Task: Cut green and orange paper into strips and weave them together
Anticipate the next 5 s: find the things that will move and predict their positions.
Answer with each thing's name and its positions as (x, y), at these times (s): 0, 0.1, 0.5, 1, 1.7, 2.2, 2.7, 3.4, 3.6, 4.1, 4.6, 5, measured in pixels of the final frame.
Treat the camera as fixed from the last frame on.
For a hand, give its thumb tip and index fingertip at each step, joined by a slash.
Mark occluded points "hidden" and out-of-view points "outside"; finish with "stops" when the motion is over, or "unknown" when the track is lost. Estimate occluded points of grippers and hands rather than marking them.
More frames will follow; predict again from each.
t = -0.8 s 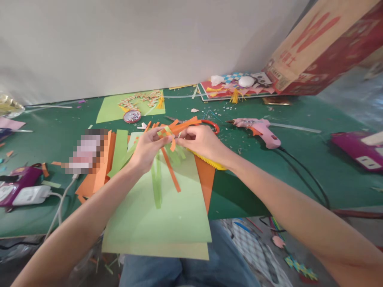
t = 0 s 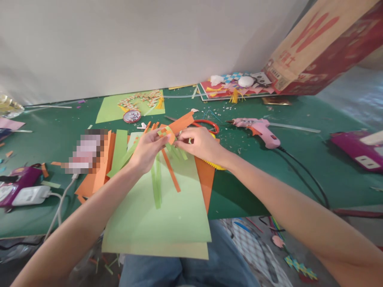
woven bunch of orange and green paper strips: (168, 132) (169, 132) (170, 132) (170, 132) (176, 135) (176, 137) (175, 138) (174, 138) (174, 138) (174, 138) (174, 139) (175, 134)
left hand: (178, 134)/(173, 135) (178, 134)/(174, 134) (179, 134)/(176, 132) (180, 133)/(177, 133) (179, 137)/(177, 124) (178, 139)/(176, 130) (178, 137)/(175, 131) (173, 134)/(172, 131) (173, 134)/(174, 132) (173, 133)/(173, 133) (172, 133)/(173, 131) (173, 134)/(175, 128)
right hand: (173, 143)/(186, 149) (172, 144)/(186, 150) (169, 140)/(178, 149) (169, 143)/(179, 150) (173, 145)/(191, 148) (174, 146)/(194, 148) (171, 143)/(197, 144) (170, 146)/(197, 146) (171, 147)/(198, 144) (170, 148)/(198, 145) (171, 146)/(194, 149) (172, 143)/(192, 145)

